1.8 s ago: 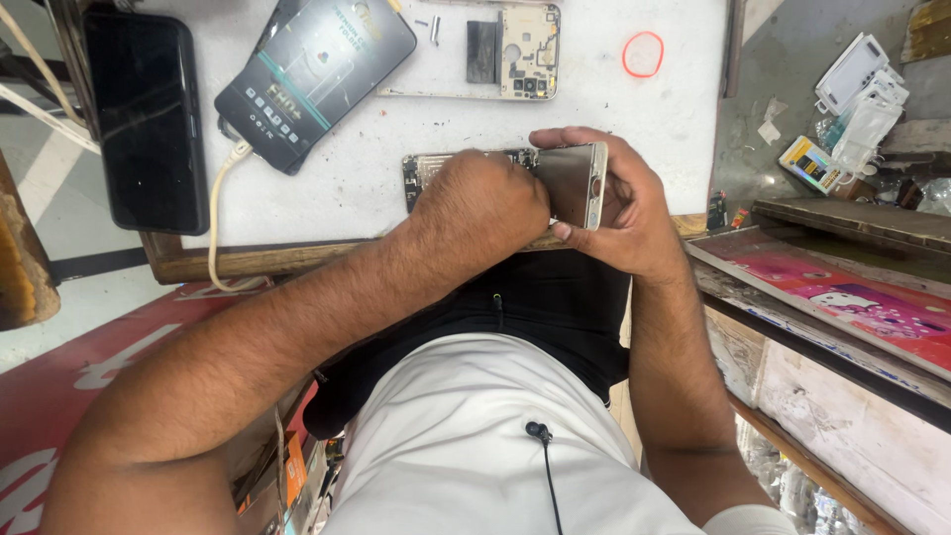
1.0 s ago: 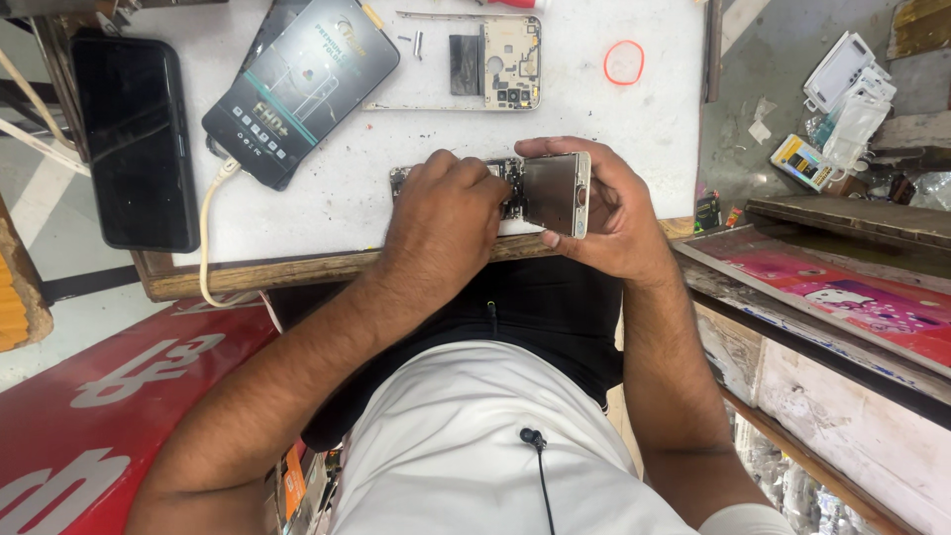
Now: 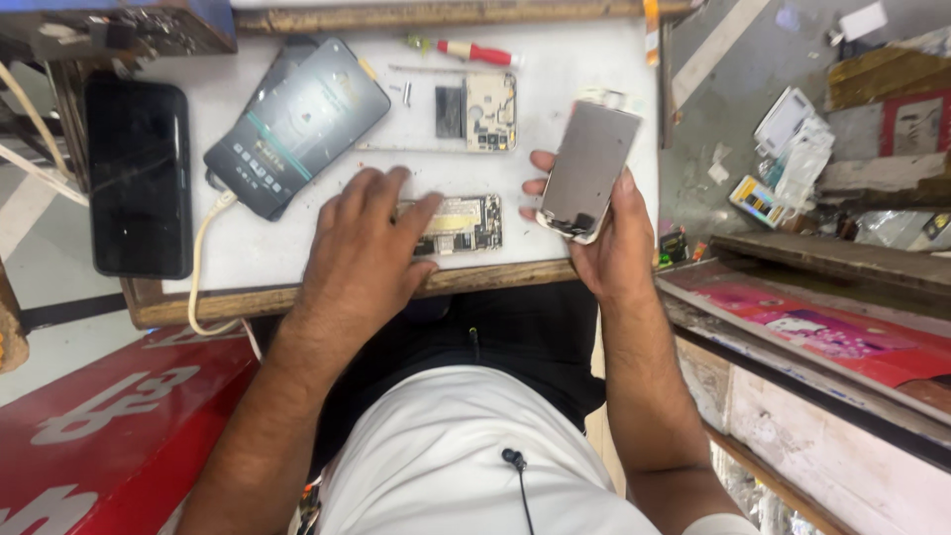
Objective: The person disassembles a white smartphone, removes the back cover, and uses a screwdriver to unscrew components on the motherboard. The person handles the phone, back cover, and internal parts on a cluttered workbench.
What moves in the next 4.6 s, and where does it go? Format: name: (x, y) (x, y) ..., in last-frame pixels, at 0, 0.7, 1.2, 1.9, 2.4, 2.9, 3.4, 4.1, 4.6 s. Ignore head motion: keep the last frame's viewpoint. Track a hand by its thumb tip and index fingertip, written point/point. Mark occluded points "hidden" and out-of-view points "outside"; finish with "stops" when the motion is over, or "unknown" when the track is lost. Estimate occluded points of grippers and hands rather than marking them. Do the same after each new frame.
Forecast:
white phone display assembly: (590, 166) (584, 141) stops
open phone body with motherboard: (450, 224) (431, 195) (427, 204) stops
red and white screwdriver: (465, 51) (465, 51) (465, 51) (465, 51) (465, 51) (459, 43) (454, 35) (311, 216) (363, 237)
black Ticon screen box: (299, 126) (299, 126) (311, 113) (264, 116) (248, 143) (257, 137) stops
beige phone midframe: (465, 111) (465, 111) (465, 111) (465, 111) (465, 111) (465, 111) (411, 92) (432, 99) (432, 99)
left hand: (434, 268)/(432, 195) (456, 251)/(414, 191) (337, 164)/(289, 77) (332, 162)/(273, 98) (363, 143)/(346, 128) (514, 56)/(511, 47) (539, 65)/(538, 37) (302, 207)/(300, 185) (400, 239)/(333, 202)
right hand: (624, 178)/(578, 135) (613, 161)/(632, 132) (484, 261)/(476, 249) (487, 271)/(480, 261) (482, 271)/(475, 256) (481, 267)/(476, 257) (476, 253)/(472, 248) (472, 251)/(469, 246) (465, 242)/(459, 226)

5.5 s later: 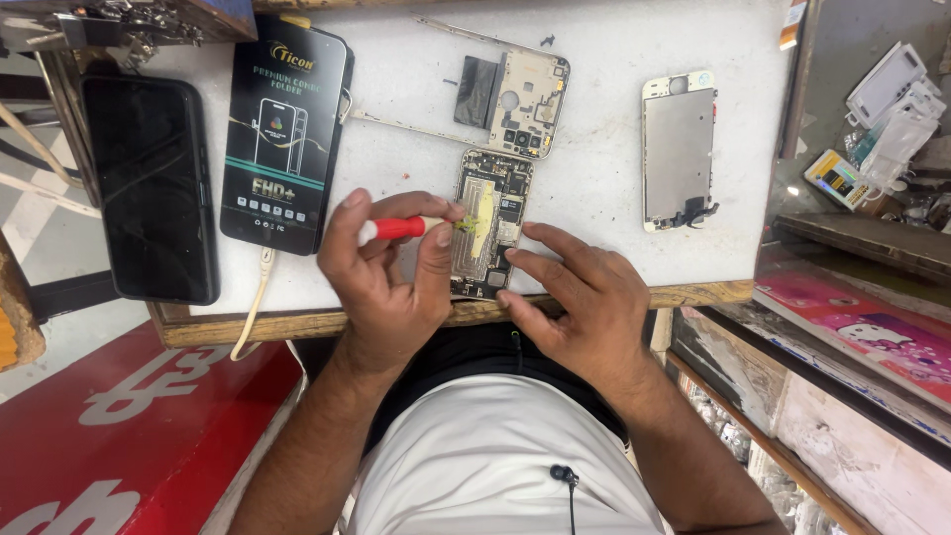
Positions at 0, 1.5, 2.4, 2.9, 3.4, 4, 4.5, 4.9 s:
red and white screwdriver: (413, 226) (443, 160) (448, 149) (415, 276) (434, 273) (411, 245) (408, 239) (421, 268)
left hand: (444, 228)/(371, 194) (489, 194)/(487, 175) (485, 190)/(489, 159) (451, 281)/(369, 257) (467, 279)/(415, 262) (428, 269)/(359, 216) (422, 261)/(352, 204) (453, 272)/(397, 242)
right hand: (504, 295)/(515, 255) (491, 306)/(510, 258) (494, 297)/(511, 254) (532, 266)/(524, 250) (528, 266)/(522, 251) (539, 264)/(531, 252) (503, 286)/(493, 265) (556, 252)/(545, 236)

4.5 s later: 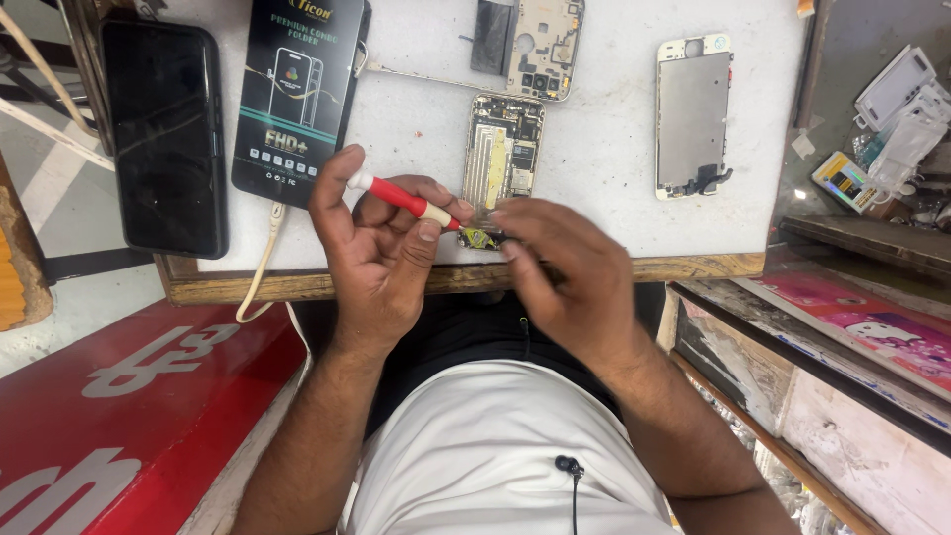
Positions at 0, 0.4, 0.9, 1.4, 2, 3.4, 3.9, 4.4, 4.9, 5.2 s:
red and white screwdriver: (416, 205) (429, 232) (433, 235) (443, 246) hidden hidden hidden (452, 245) (463, 258) (431, 238)
left hand: (431, 222)/(362, 159) (461, 237)/(408, 194) (463, 236)/(414, 201) (475, 240)/(431, 220) (501, 284)/(500, 269) (513, 252)/(515, 240) (500, 261)/(517, 245) (491, 241)/(456, 217) (503, 256)/(463, 232) (474, 225)/(432, 204)
right hand: (512, 252)/(503, 229) (567, 221)/(556, 202) (542, 219)/(533, 197) (543, 224)/(529, 202) (536, 234)/(526, 207) (525, 252)/(517, 222) (523, 251)/(517, 225) (525, 251)/(523, 227) (522, 262)/(525, 232) (545, 231)/(548, 223)

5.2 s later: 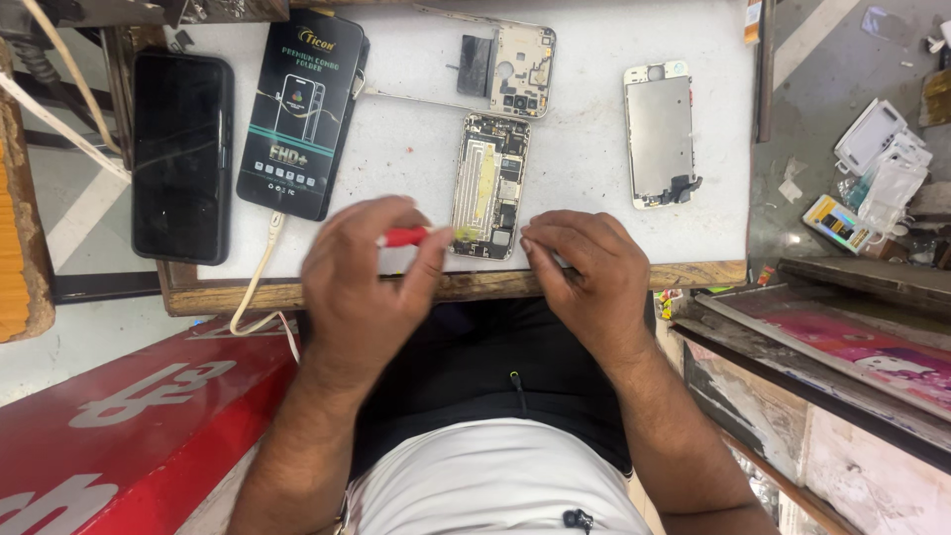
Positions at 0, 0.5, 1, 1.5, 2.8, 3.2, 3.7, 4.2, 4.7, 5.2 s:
red and white screwdriver: (413, 236) (416, 240) hidden hidden hidden (442, 240) (440, 234) (437, 234) (430, 233) (429, 229)
left hand: (456, 227)/(412, 200) (451, 237)/(414, 207) (483, 252)/(468, 209) (486, 253)/(464, 232) (480, 241)/(455, 203) (466, 241)/(444, 202) (463, 231)/(442, 190) (460, 230)/(438, 193) (454, 224)/(430, 188) (452, 227)/(428, 186)
right hand: (529, 241)/(530, 232) (542, 226)/(544, 219) (565, 228)/(552, 206) (559, 235)/(547, 212) (505, 255)/(498, 225) (502, 255)/(498, 227) (512, 249)/(510, 230) (510, 251)/(506, 228) (509, 250)/(504, 229) (502, 252)/(501, 228)

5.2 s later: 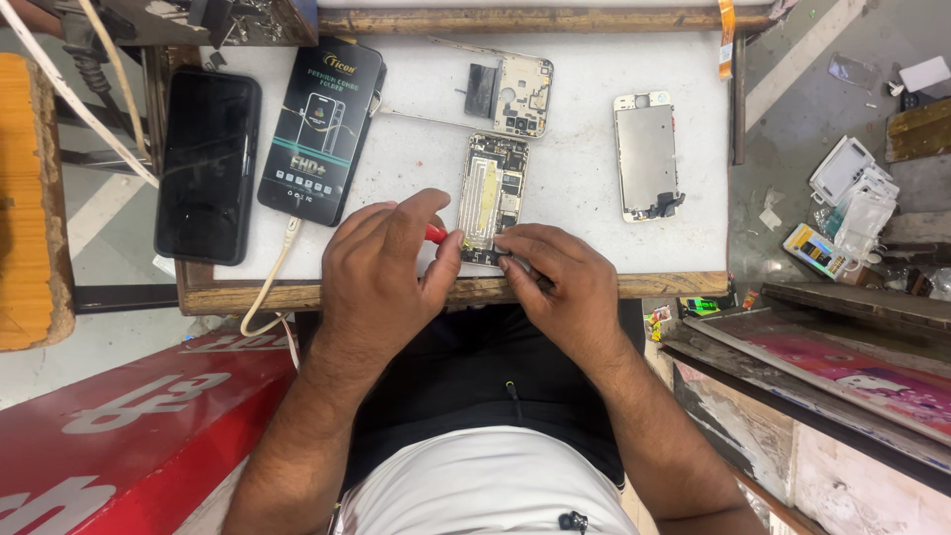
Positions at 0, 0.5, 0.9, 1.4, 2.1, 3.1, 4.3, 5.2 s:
red and white screwdriver: (437, 235) (428, 232) (425, 233) (382, 237) (416, 248) hidden (439, 261) hidden
left hand: (457, 235)/(437, 195) (451, 232)/(428, 191) (446, 231)/(420, 189) (407, 232)/(369, 195) (440, 246)/(413, 206) (451, 262)/(452, 252) (449, 269)/(437, 230) (453, 286)/(467, 269)
right hand: (502, 261)/(501, 238) (502, 262)/(502, 239) (498, 263)/(496, 241) (482, 259)/(487, 248) (563, 233)/(562, 222) (551, 255)/(523, 222) (503, 261)/(489, 236) (502, 265)/(490, 236)

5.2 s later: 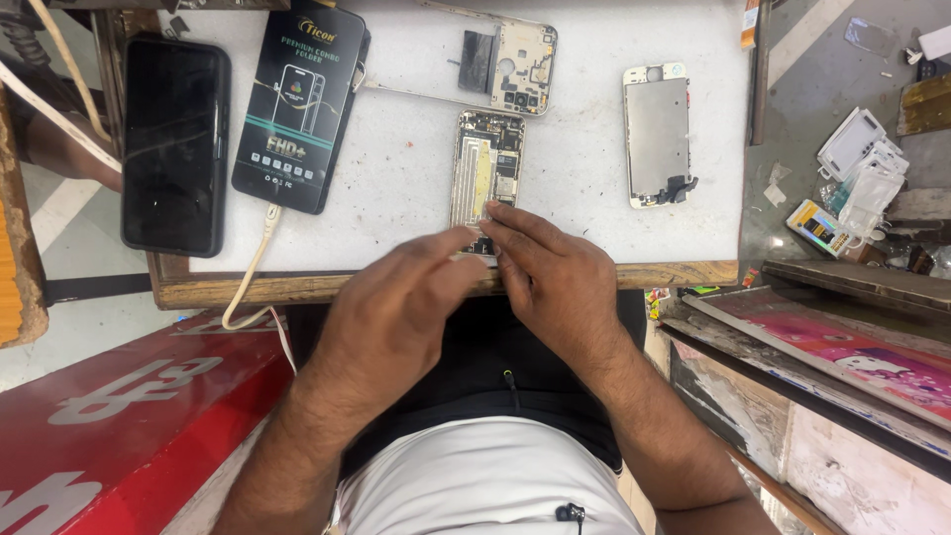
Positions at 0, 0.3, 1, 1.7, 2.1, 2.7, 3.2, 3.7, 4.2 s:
red and white screwdriver: hidden hidden (442, 244) (416, 246) (421, 247) (429, 248) (431, 241) (461, 247) (489, 253)
left hand: (447, 280)/(462, 266) (448, 280)/(459, 263) (462, 252)/(434, 215) (438, 249)/(413, 207) (441, 247)/(421, 207) (455, 249)/(425, 211) (459, 246)/(429, 202) (477, 250)/(466, 212) (511, 254)/(513, 244)
right hand: (500, 254)/(487, 223) (503, 254)/(487, 223) (502, 249)/(487, 223) (500, 251)/(489, 226) (504, 250)/(491, 227) (502, 252)/(494, 228) (546, 250)/(550, 237) (545, 249)/(537, 228) (521, 246)/(503, 226)

